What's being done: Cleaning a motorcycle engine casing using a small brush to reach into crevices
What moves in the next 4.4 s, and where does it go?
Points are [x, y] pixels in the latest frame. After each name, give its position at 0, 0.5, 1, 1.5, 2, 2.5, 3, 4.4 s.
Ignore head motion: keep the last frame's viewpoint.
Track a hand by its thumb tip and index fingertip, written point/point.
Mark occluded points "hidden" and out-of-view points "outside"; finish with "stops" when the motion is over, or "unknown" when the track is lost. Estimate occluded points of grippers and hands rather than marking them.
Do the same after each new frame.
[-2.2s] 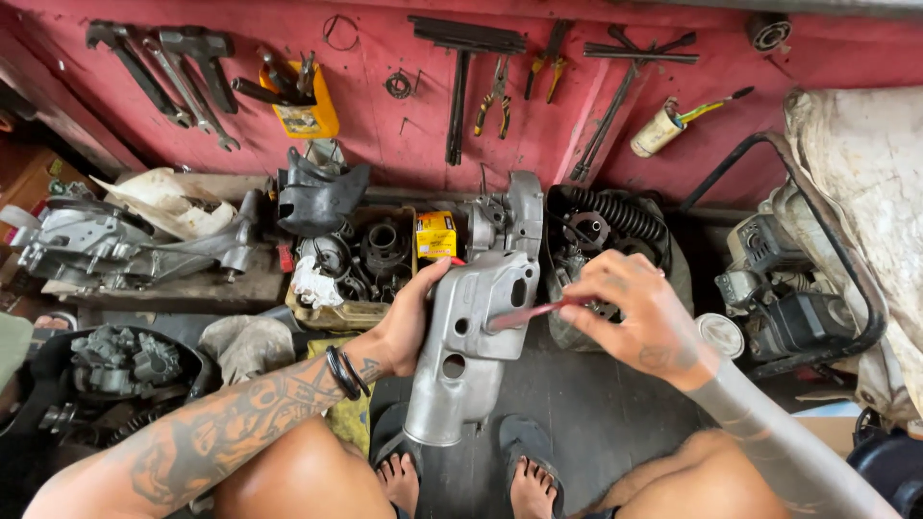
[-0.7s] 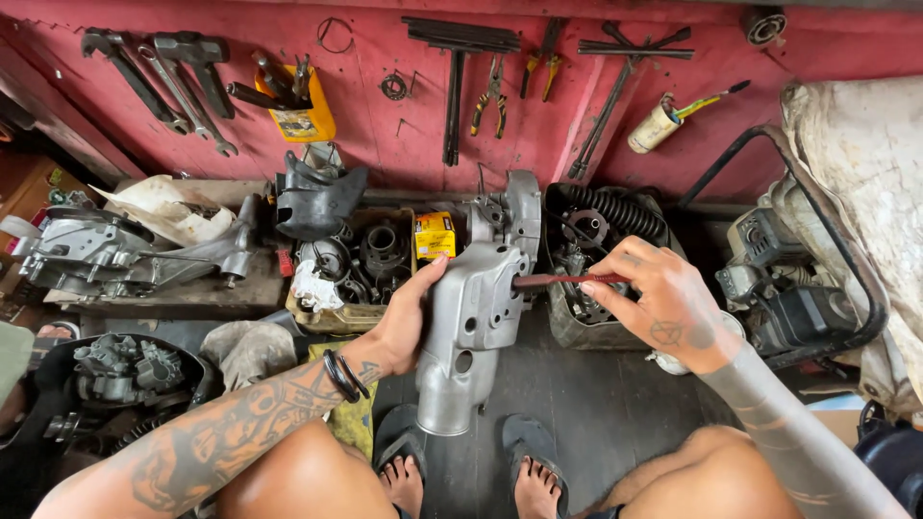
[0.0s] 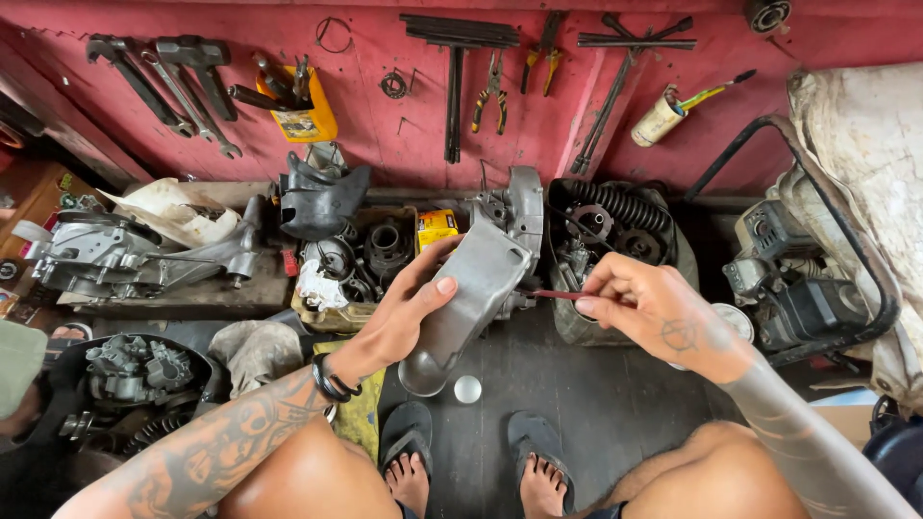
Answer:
silver metal engine casing: [464, 300] [447, 307] [455, 328] [452, 323] [452, 324] [452, 324] [452, 312] [461, 280]
small red-handled brush: [577, 296] [584, 289] [562, 304] [595, 276] [580, 295] [569, 295] [552, 310] [597, 326]
left hand: [453, 279]/[470, 230] [418, 249]/[457, 270] [449, 265]/[479, 274] [421, 248]/[464, 267] [422, 250]/[463, 263] [451, 248]/[469, 262] [446, 260]/[460, 239] [443, 301]/[448, 214]
right hand: [586, 307]/[586, 297] [610, 296]/[612, 306] [576, 310]/[583, 311] [622, 280]/[628, 301] [599, 307]/[602, 308] [586, 300]/[586, 304] [566, 310]/[574, 342] [575, 296]/[573, 331]

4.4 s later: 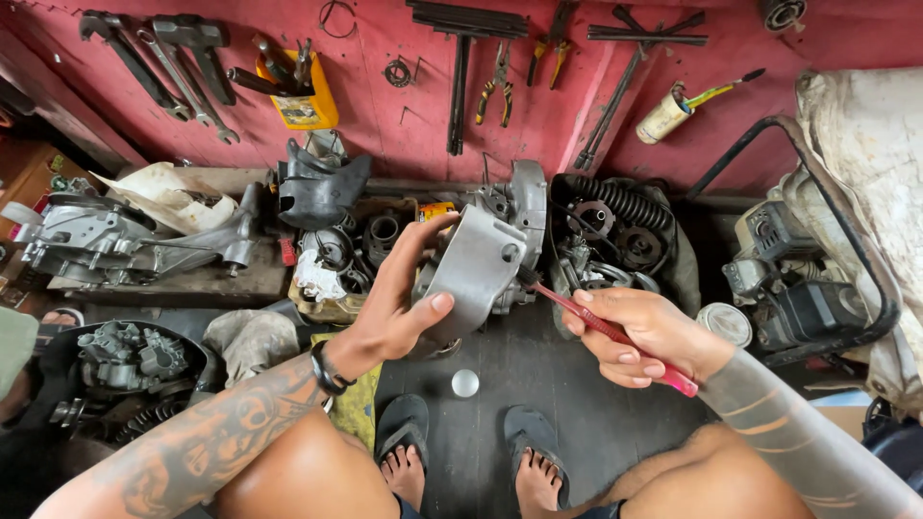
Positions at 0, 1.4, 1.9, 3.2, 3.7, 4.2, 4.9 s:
silver metal engine casing: [470, 277] [449, 288] [454, 317] [460, 324] [457, 325] [466, 334] [473, 335]
small red-handled brush: [603, 326] [596, 283] [564, 300] [548, 305] [575, 259] [552, 302] [553, 300]
left hand: [452, 298]/[458, 209] [416, 268]/[448, 221] [435, 235]/[471, 249] [444, 233]/[477, 254] [436, 221]/[479, 260] [452, 239]/[482, 272] [462, 244]/[489, 269]
right hand: [582, 295]/[578, 331] [610, 292]/[603, 313] [579, 291]/[573, 288] [553, 297]/[555, 289] [582, 265]/[581, 259] [564, 294]/[567, 283] [559, 295]/[565, 282]

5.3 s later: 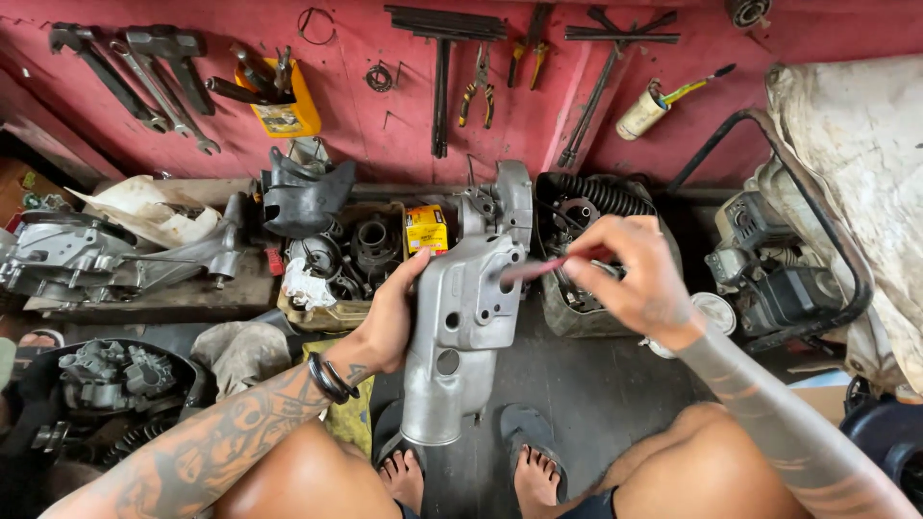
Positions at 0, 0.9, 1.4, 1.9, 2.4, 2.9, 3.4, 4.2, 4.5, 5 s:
silver metal engine casing: [457, 332] [449, 323] [454, 325] [456, 326] [454, 330] [455, 331] [442, 314] [440, 315] [449, 320] [440, 320]
small red-handled brush: [560, 262] [553, 263] [547, 291] [569, 274] [575, 270] [576, 264] [624, 215] [614, 221] [560, 264] [587, 246]
left hand: [440, 236]/[473, 269] [427, 224]/[466, 264] [434, 228]/[470, 269] [442, 234]/[474, 274] [453, 243]/[474, 273] [464, 242]/[481, 264] [403, 233]/[456, 252] [429, 233]/[445, 246] [441, 237]/[457, 251] [408, 232]/[459, 261]
right hand: [563, 267]/[568, 257] [555, 272]/[555, 266] [554, 285]/[555, 279] [573, 275]/[573, 268] [575, 267]/[577, 261] [558, 264]/[566, 261] [629, 219]/[643, 214] [624, 225]/[629, 223] [568, 258]/[571, 258] [602, 249]/[600, 247]

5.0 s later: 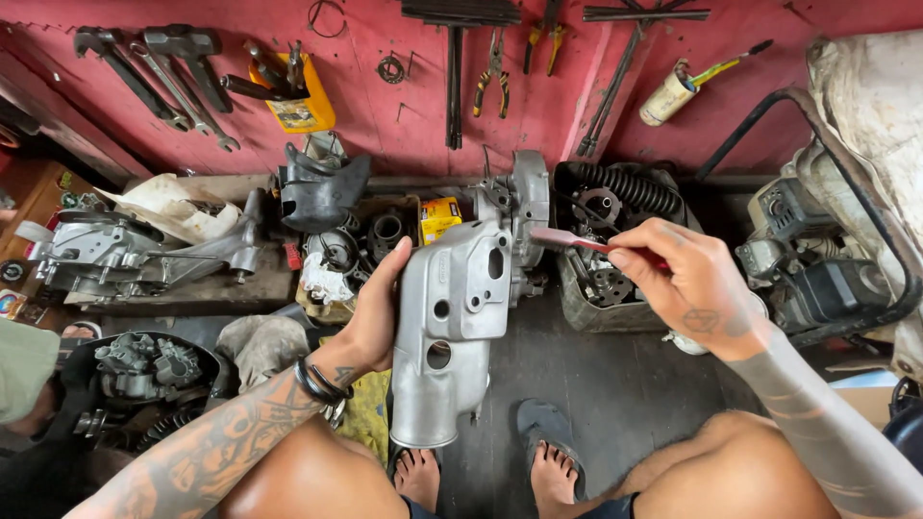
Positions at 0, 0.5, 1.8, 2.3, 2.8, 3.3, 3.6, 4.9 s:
small red-handled brush: [600, 248] [548, 311] [548, 304] [551, 301] [553, 294] [576, 248] [581, 240] [607, 222]
left hand: [412, 237]/[467, 265] [420, 235]/[469, 279] [433, 241]/[477, 279] [437, 238]/[482, 276] [430, 235]/[476, 273] [425, 238]/[470, 277] [428, 236]/[470, 281] [428, 233]/[465, 272]
right hand: [616, 252]/[615, 248] [565, 305]/[560, 312] [566, 288]/[564, 302] [568, 290]/[568, 295] [572, 287]/[571, 287] [583, 260]/[581, 256] [584, 252]/[584, 244] [602, 231]/[605, 225]

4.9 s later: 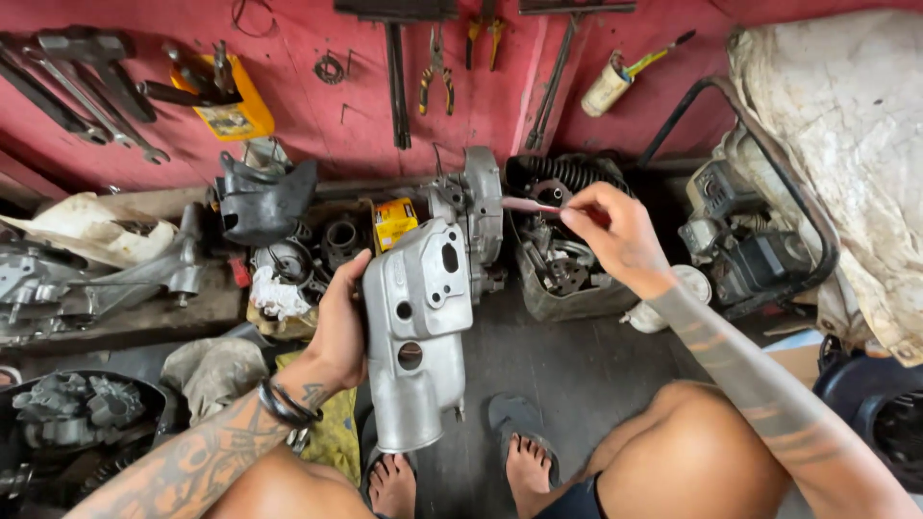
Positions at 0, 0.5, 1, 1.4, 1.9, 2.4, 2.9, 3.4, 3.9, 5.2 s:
silver metal engine casing: [417, 329] [420, 326] [416, 329] [418, 335] [420, 334] [420, 336] [425, 332] [424, 336] [434, 370] [403, 329]
small red-handled brush: [557, 211] [498, 282] [526, 242] [508, 262] [495, 281] [499, 271] [506, 270] [515, 250] [516, 235] [468, 260]
left hand: [380, 235]/[422, 272] [387, 236]/[426, 271] [360, 229]/[411, 261] [366, 241]/[416, 272] [378, 240]/[423, 273] [388, 241]/[425, 265] [398, 250]/[426, 266] [380, 244]/[426, 271] [376, 275]/[424, 282] [326, 270]/[386, 278]
right hand: [553, 220]/[555, 214] [517, 263]/[518, 258] [537, 234]/[537, 229] [522, 256]/[522, 247] [510, 269]/[506, 260] [511, 272]/[510, 266] [519, 262]/[517, 250] [525, 243]/[528, 242] [535, 240]/[532, 233] [477, 257]/[479, 253]

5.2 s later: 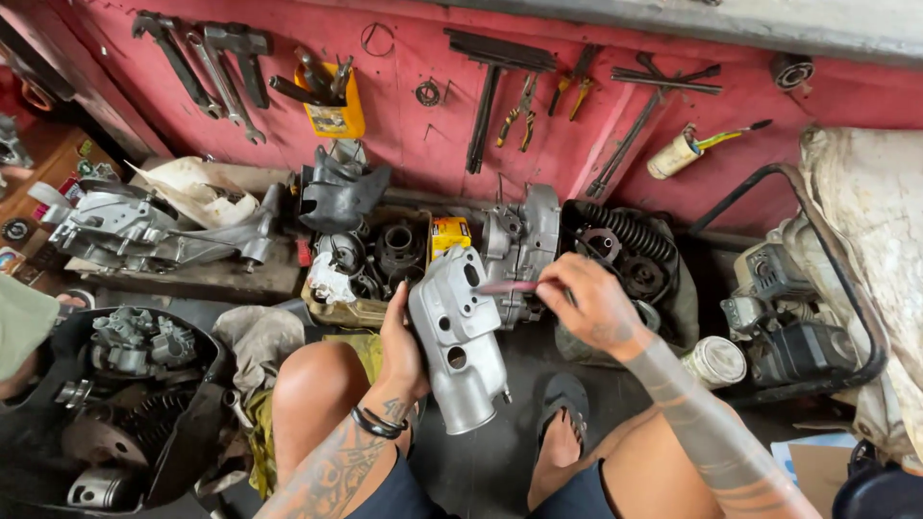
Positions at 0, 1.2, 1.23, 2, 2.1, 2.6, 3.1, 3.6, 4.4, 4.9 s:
silver metal engine casing: [457, 336] [461, 361] stops
small red-handled brush: [531, 287] [527, 299] [530, 293] [520, 314] [530, 298] [521, 308] [518, 326] [540, 300] [538, 290] [530, 307]
left hand: [406, 268]/[449, 287] [411, 281]/[461, 307] [412, 282]/[460, 307] [412, 285]/[458, 310] [412, 285]/[459, 309] [413, 280]/[461, 303] [411, 290]/[454, 311] stops
right hand: [540, 286]/[541, 283] [533, 302]/[529, 301] [537, 297]/[533, 296] [529, 309]/[527, 309] [537, 301]/[534, 300] [531, 306]/[529, 305] [528, 314]/[528, 314] [547, 298]/[546, 298] [543, 295]/[543, 296] [542, 302]/[542, 301]

